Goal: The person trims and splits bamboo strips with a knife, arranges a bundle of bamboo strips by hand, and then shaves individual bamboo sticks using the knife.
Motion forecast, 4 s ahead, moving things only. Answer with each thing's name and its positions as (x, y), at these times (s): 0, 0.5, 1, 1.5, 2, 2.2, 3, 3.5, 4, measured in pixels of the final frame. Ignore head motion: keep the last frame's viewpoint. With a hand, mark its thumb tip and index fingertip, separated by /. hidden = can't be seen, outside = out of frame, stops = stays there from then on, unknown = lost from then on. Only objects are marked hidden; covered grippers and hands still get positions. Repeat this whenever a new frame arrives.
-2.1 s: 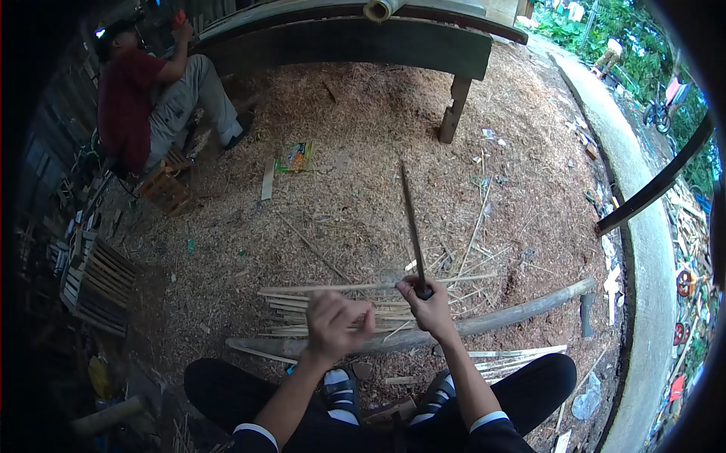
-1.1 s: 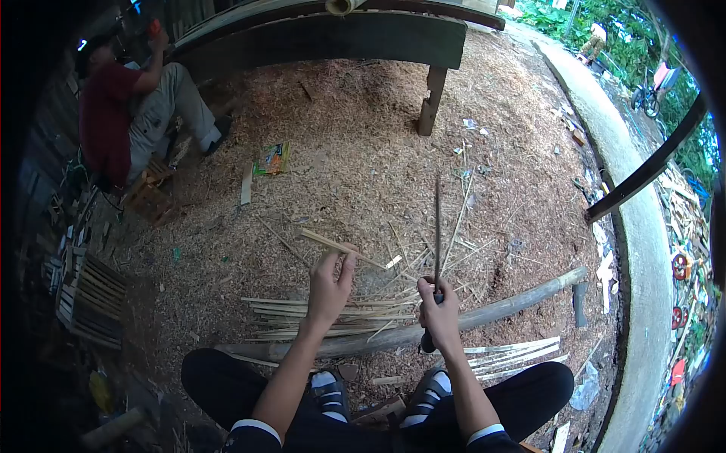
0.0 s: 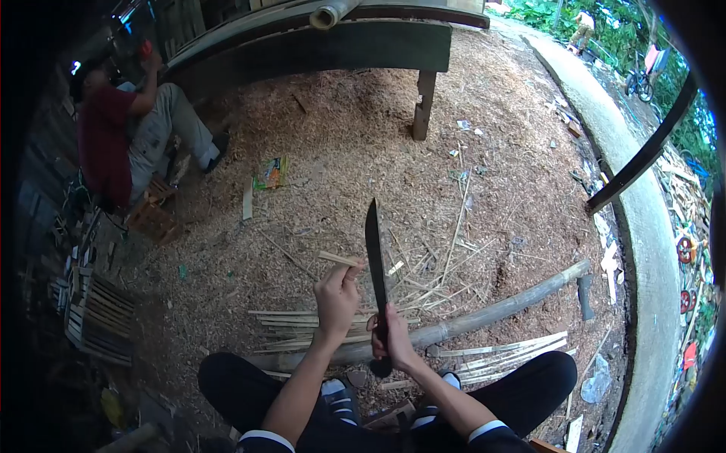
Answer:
machete with black handle: (378, 281) (393, 267) (409, 254) (420, 274) (379, 292) (382, 292) (381, 291) (397, 312) (376, 283)
single long bamboo strip: (349, 263) (344, 257) (344, 256) (351, 258) (350, 256) (324, 247) (330, 242) (331, 248) (311, 251)
left hand: (355, 264)/(359, 259) (343, 261)/(345, 255) (349, 258)/(352, 253) (355, 258)/(357, 253) (353, 257)/(355, 255) (329, 247)/(333, 244) (340, 244)/(341, 239) (337, 247)/(340, 245) (320, 255)/(327, 246)
right hand: (394, 298)/(371, 326) (397, 298)/(376, 324) (406, 300)/(377, 320) (405, 317)/(378, 319) (386, 310)/(368, 327) (391, 305)/(375, 324) (388, 312)/(381, 332) (397, 313)/(397, 331) (382, 303)/(375, 319)

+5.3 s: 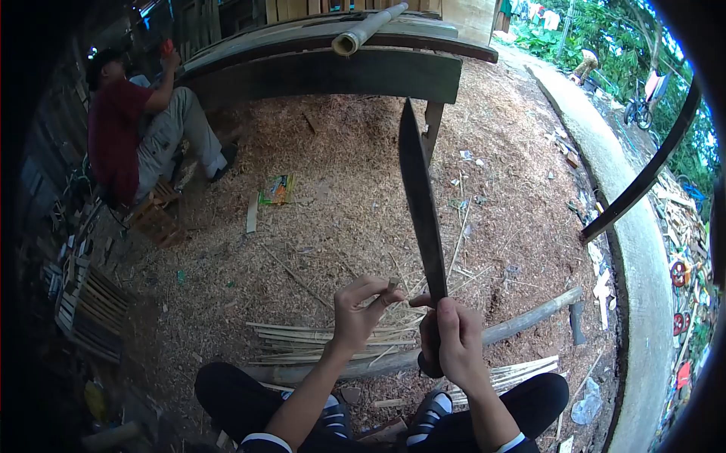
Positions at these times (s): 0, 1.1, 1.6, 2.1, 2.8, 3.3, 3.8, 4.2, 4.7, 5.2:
machete with black handle: (429, 232) (416, 237) (421, 238) (392, 229) (398, 221) (386, 232) (381, 236) (357, 260) (356, 273) (357, 274)
single long bamboo strip: (386, 294) (397, 284) (400, 284) (386, 276) (388, 275) (381, 283) (374, 279) (363, 270) (361, 276) (363, 280)
left hand: (400, 292)/(397, 286) (407, 286)/(408, 278) (405, 289)/(400, 277) (391, 268)/(385, 258) (383, 274)/(391, 261) (385, 278)/(389, 267) (363, 265)/(353, 247) (358, 252)/(350, 237) (348, 255)/(343, 247) (356, 276)/(344, 258)
right hand: (447, 296)/(414, 302) (434, 307)/(410, 310) (435, 307)/(417, 309) (425, 286)/(417, 296) (432, 284)/(422, 301) (419, 294)/(417, 309) (405, 288)/(404, 303) (378, 300)/(382, 307) (375, 308)/(380, 318) (381, 310)/(385, 321)

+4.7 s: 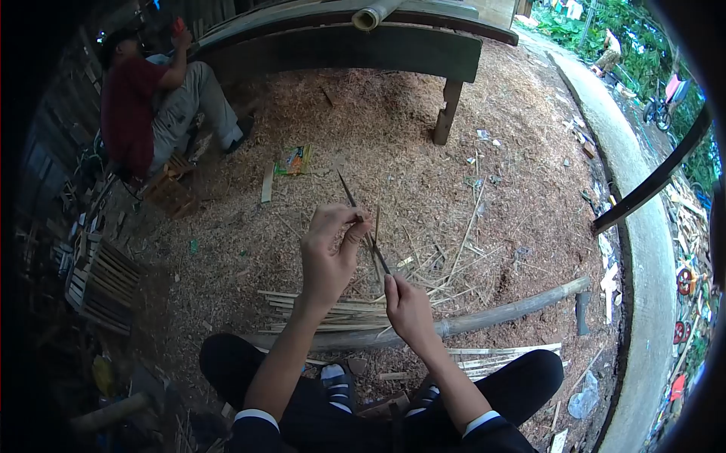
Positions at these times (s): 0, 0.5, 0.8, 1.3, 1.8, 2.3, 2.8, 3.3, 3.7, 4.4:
machete with black handle: (371, 240) (371, 241) (376, 246) (365, 238) (367, 244) (367, 260) (369, 270) (370, 282) (375, 293) (384, 304)
single long bamboo strip: (375, 243) (377, 247) (376, 255) (365, 241) (368, 239) (352, 240) (346, 236) (329, 232) (334, 240) (324, 247)
left hand: (365, 219)/(360, 211) (372, 240)/(361, 222) (364, 251)/(351, 225) (360, 250)/(350, 227) (352, 248)/(342, 226) (353, 239)/(346, 226) (346, 232)/(351, 234) (331, 230)/(337, 230) (336, 236)/(344, 235) (320, 240)/(330, 238)
right hand: (388, 276)/(392, 287) (394, 278)/(397, 289) (394, 281)/(396, 290) (386, 277)/(390, 290) (384, 275)/(387, 286) (380, 282)/(386, 291) (375, 308)/(379, 295) (371, 321)/(373, 315) (373, 326)/(371, 324) (381, 332)/(385, 333)

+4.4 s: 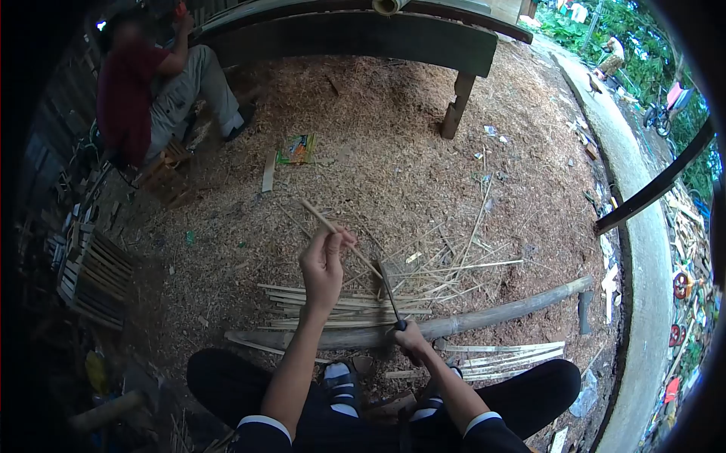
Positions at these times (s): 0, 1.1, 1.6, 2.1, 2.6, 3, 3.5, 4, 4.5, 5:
machete with black handle: (392, 300) (427, 240) (412, 248) (394, 285) (437, 237) (379, 256) (456, 255) (438, 245) (385, 283) (391, 291)
single long bamboo strip: (341, 238) (376, 207) (370, 204) (300, 208) (338, 205) (420, 242) (397, 264) (396, 237) (422, 261) (419, 266)
left hand: (338, 231)/(347, 229) (377, 242)/(378, 221) (368, 251)/(377, 254) (303, 220)/(312, 209) (337, 242)/(350, 235) (397, 284)/(399, 283) (375, 299)/(376, 297) (379, 279)/(389, 279) (397, 295)/(395, 298) (402, 301)/(402, 314)
right hand: (389, 329)/(393, 330) (388, 297)/(393, 295) (387, 307)/(389, 307) (385, 329)/(391, 331) (411, 286)/(419, 287) (414, 290)/(424, 290) (468, 284)/(470, 282) (442, 281)/(449, 287) (423, 300)/(427, 297) (431, 306)/(435, 301)

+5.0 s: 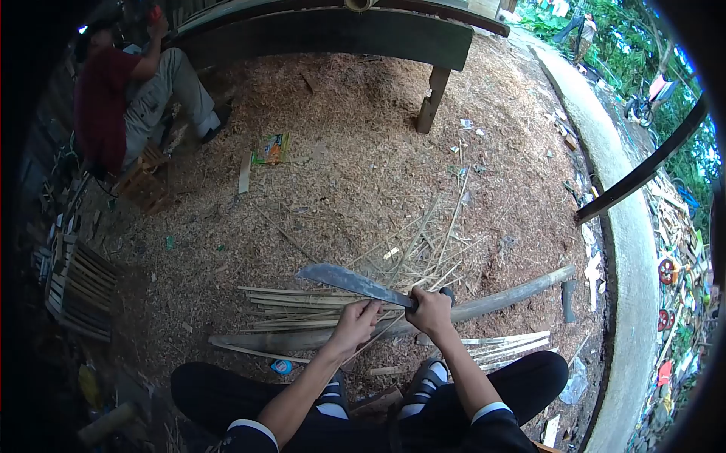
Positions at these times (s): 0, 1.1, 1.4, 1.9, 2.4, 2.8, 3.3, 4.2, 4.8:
machete with black handle: (369, 289) (464, 217) (434, 223) (441, 243) (414, 264) (380, 247) (366, 279) (425, 234) (431, 234)
single long bamboo strip: (395, 263) (380, 268) (365, 286) (312, 234) (345, 215) (384, 247) (399, 260) (367, 242) (377, 252)
left hand: (379, 298)/(380, 311) (351, 277)/(340, 287) (356, 282)/(343, 286) (337, 270)/(315, 256) (340, 264)/(350, 274) (367, 277)/(365, 286) (378, 290)/(378, 294) (353, 283)/(348, 299) (355, 292)/(351, 306)
right hand: (410, 302)/(413, 296) (443, 264)/(452, 249) (434, 271)/(438, 261) (414, 278)/(414, 279) (396, 296)/(397, 298) (398, 290)/(412, 294) (405, 292)/(409, 289) (433, 271)/(442, 276) (443, 268)/(449, 272)

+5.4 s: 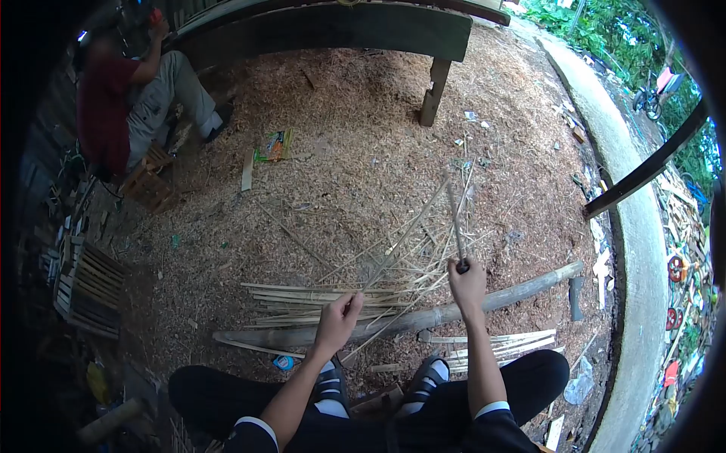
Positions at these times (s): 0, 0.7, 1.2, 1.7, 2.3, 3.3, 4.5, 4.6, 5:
machete with black handle: (457, 230) (436, 267) (440, 274) stops
single long bamboo strip: (388, 256) (343, 248) (288, 247) (263, 241) (283, 278) (302, 284) hidden hidden hidden
bundle of bamboo strips: (329, 305) (329, 305) (329, 305) (329, 305) (329, 305) (324, 303) (323, 301) (321, 301) (294, 267)
left hand: (361, 292)/(357, 304) (338, 272)/(350, 274) (317, 265)/(326, 261) (316, 274)/(315, 262) (289, 278)/(249, 269) (317, 306)/(314, 291) (308, 309)/(302, 294) (304, 305)/(295, 289) (297, 273)/(272, 264)
right hand: (454, 255)/(461, 267) (419, 280)/(430, 265) (376, 298)/(377, 290) (358, 294)/(357, 289) (360, 292)/(359, 287) (341, 315)/(331, 283) (338, 301)/(330, 282) (337, 305)/(329, 286) (327, 296)/(332, 265)

